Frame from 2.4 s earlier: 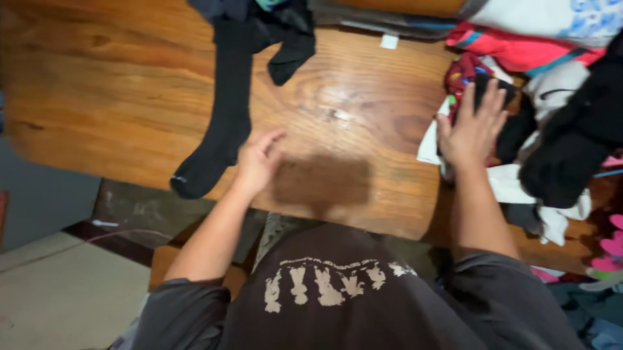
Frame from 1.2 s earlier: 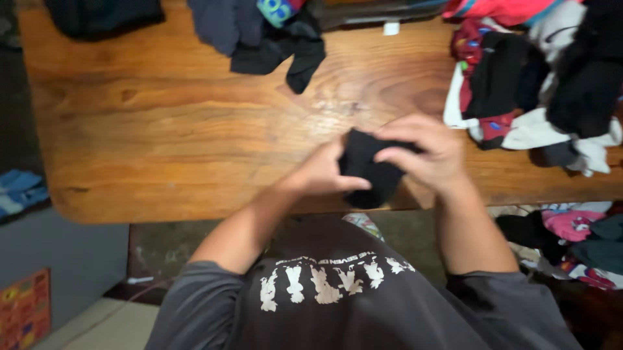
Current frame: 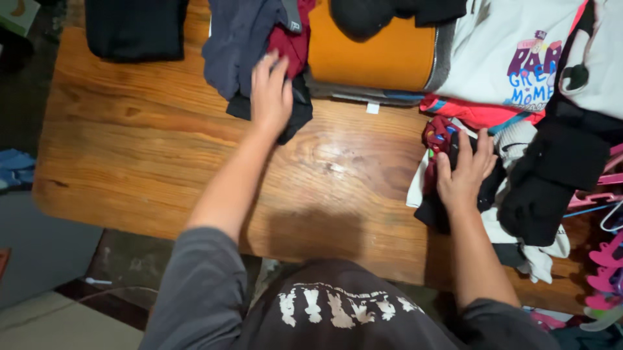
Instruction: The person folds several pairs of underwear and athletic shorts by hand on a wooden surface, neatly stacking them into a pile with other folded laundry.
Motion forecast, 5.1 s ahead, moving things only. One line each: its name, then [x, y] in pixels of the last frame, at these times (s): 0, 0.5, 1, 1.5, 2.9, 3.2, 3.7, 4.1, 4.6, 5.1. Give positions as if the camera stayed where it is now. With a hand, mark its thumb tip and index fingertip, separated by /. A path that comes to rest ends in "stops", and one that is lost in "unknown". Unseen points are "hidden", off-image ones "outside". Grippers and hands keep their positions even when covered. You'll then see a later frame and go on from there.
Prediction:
long black sock: [443, 199] [406, 195] stops
navy Levi's boxer briefs: [238, 44] [236, 35] [156, 135] [222, 170] [245, 172] [254, 171] [256, 173] [260, 177] [262, 179] [265, 181]
left hand: [287, 82]/[285, 60] outside [72, 28]/[76, 21] [90, 135]/[79, 111] [260, 215]/[259, 210] [237, 211]/[253, 195] [229, 215]/[244, 206] [238, 235]/[257, 234] [245, 232]/[261, 213] [259, 233]/[267, 222]
right hand: [440, 156]/[462, 133] [341, 143]/[336, 117] [234, 103]/[232, 90] [334, 153]/[323, 144] [306, 177]/[303, 171] [317, 153]/[312, 140] [317, 146]/[310, 131] [327, 203]/[313, 195] [333, 204]/[320, 198] [335, 203]/[322, 199]

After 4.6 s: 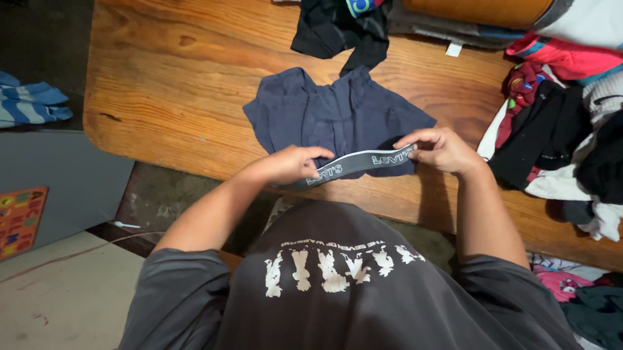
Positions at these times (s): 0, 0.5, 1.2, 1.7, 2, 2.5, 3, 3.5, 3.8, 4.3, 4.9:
navy Levi's boxer briefs: [336, 122] [334, 125] [338, 116] [340, 124] [341, 126] [401, 142] [314, 131] [301, 160] [316, 118] [338, 146] [366, 152]
left hand: [315, 175]/[332, 157] [322, 178]/[330, 169] [340, 128]/[341, 139] [328, 106]/[330, 114] [335, 85]/[339, 94] [403, 155]/[412, 158] [284, 102]/[283, 93] [315, 113]/[314, 108] [264, 41]/[269, 43] [333, 101]/[355, 105] [312, 157]/[311, 155]
right hand: [411, 156]/[398, 148] [413, 155]/[402, 149] [383, 157]/[369, 141] [362, 170]/[363, 166] [358, 192]/[360, 178] [331, 89]/[328, 72] [325, 186]/[301, 175] [340, 204]/[335, 198] [382, 186]/[368, 180] [363, 125]/[348, 89] [431, 125]/[429, 120]

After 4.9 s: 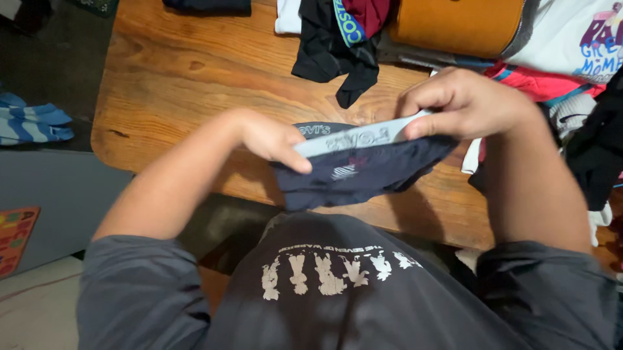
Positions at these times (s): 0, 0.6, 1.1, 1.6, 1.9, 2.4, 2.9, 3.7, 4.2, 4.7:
navy Levi's boxer briefs: [355, 165] [345, 148] [331, 159] [329, 148] [339, 143] [331, 142] [338, 122] [335, 60] [351, 53] [360, 76]
left hand: [305, 172]/[305, 172] [279, 167]/[279, 153] [323, 185]/[325, 151] [303, 126]/[296, 115] [317, 141]/[306, 113] [305, 192]/[312, 187] [261, 87]/[251, 78] [232, 24]/[237, 20] outside [238, 69]/[218, 54]
right hand: [411, 137]/[409, 134] [409, 138]/[397, 135] [354, 197]/[352, 153] [364, 189]/[359, 176] [380, 136]/[376, 132] [357, 172]/[377, 142] [415, 128]/[410, 128] [471, 57]/[459, 31] [487, 65]/[471, 43] [503, 71]/[533, 59]

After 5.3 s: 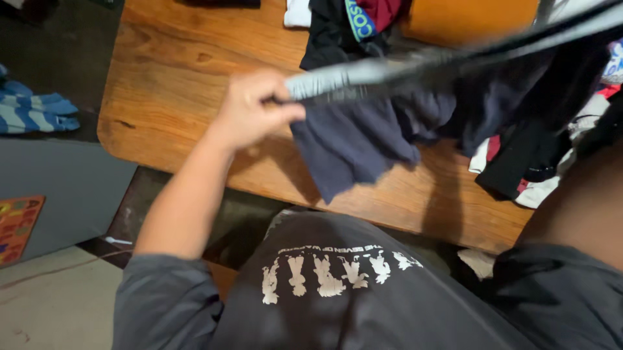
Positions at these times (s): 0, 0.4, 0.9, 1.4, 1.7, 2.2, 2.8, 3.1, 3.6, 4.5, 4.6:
navy Levi's boxer briefs: [428, 107] [440, 57] [298, 114] [298, 107] [286, 90] [297, 105] [299, 141] [296, 137] stops
right hand: [562, 66]/[573, 61] [506, 123]/[502, 105] [295, 209]/[280, 194] [295, 125]/[294, 115] [277, 126]/[274, 113] [333, 136]/[331, 127] [369, 204]/[357, 198] [360, 176]/[355, 173] [353, 119]/[350, 108] [360, 158]/[361, 154] [363, 156]/[362, 154]

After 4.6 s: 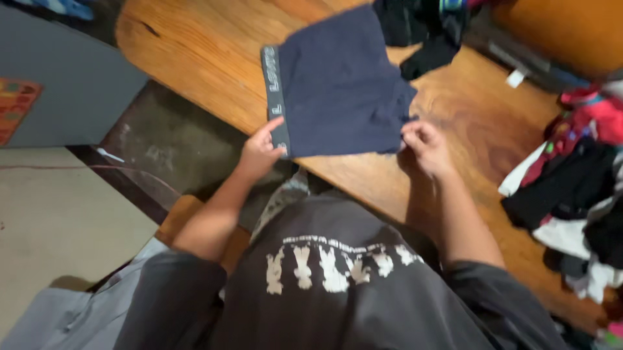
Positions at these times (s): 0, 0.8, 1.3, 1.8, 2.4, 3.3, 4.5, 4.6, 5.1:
navy Levi's boxer briefs: [338, 89] [366, 109] [403, 122] [425, 103] [404, 117] [427, 127] [443, 125] [445, 129] [479, 133]
black underwear: [421, 27] [421, 27] [421, 27] outside outside stops
left hand: [284, 149]/[283, 119] [305, 141]/[312, 112] [334, 138]/[351, 116] [333, 134]/[349, 112] [368, 65]/[378, 50] [345, 104]/[349, 105] [363, 107]/[368, 69] [360, 105]/[367, 70] [400, 120]/[410, 94]
right hand: [405, 136]/[405, 132] [378, 147]/[383, 123] [427, 122]/[443, 109] [362, 16]/outside [448, 99]/[460, 98] [417, 184]/[419, 177] [407, 142]/[444, 113] [398, 124]/[434, 101] [378, 139]/[428, 111]

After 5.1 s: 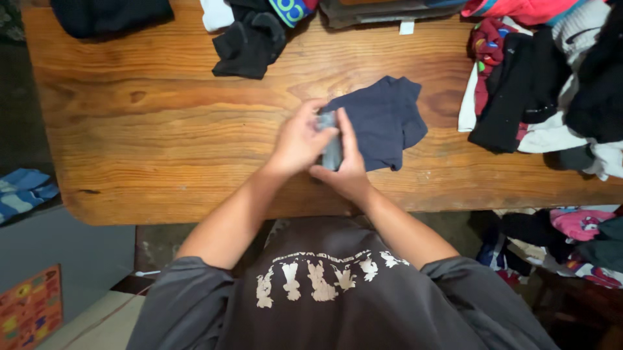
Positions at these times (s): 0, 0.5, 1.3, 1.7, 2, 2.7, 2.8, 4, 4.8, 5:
navy Levi's boxer briefs: [370, 126] [383, 120] [408, 43] [409, 60] stops
red Lacoste briefs with blue waistband: [293, 10] [293, 10] [293, 10] [293, 10] [293, 10] [342, 105] [352, 98] [328, 79] [314, 53] [348, 53]
left hand: [329, 132]/[323, 107] [368, 149]/[373, 114] [165, 60]/[150, 18] [90, 110]/[84, 83] [273, 110]/[273, 94] [309, 114]/[312, 78] [308, 116]/[302, 90] [268, 116]/[277, 92] [209, 76]/[191, 68] [245, 119]/[233, 110]
right hand: [318, 163]/[344, 112] [416, 109]/[424, 86] [371, 64]/[391, 37] [250, 41]/[236, 13] [270, 25]/[268, 3] [393, 121]/[386, 120] [422, 100]/[414, 99] [398, 13]/[397, 12] [422, 21]/[434, 12] outside

